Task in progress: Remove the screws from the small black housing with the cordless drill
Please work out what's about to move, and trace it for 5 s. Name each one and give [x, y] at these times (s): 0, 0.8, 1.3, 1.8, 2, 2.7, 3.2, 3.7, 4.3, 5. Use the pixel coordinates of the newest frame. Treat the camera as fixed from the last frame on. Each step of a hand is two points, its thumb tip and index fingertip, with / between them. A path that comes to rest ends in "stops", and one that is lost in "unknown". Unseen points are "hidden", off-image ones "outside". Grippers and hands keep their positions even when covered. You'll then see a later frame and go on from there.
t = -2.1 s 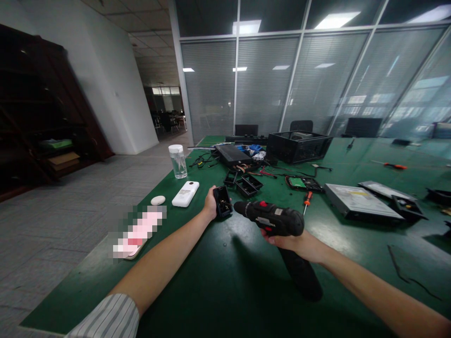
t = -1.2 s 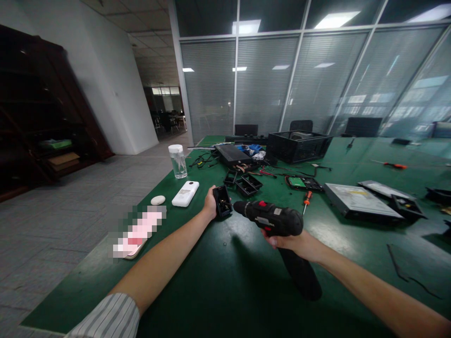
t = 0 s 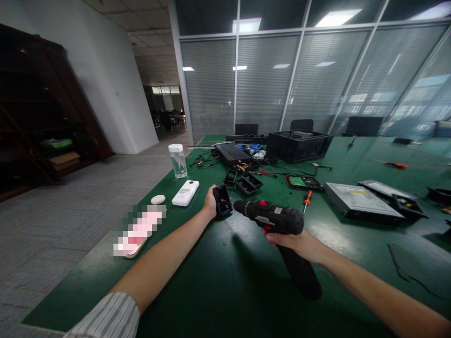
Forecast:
right hand: [267, 237]/[265, 234] [283, 231]/[268, 234] [280, 234]/[267, 236] [279, 234]/[268, 236] [278, 235]/[268, 236] [278, 234]/[268, 236] [279, 232]/[268, 234] [278, 232]/[268, 235] [267, 234]/[267, 237] [267, 234]/[267, 235]

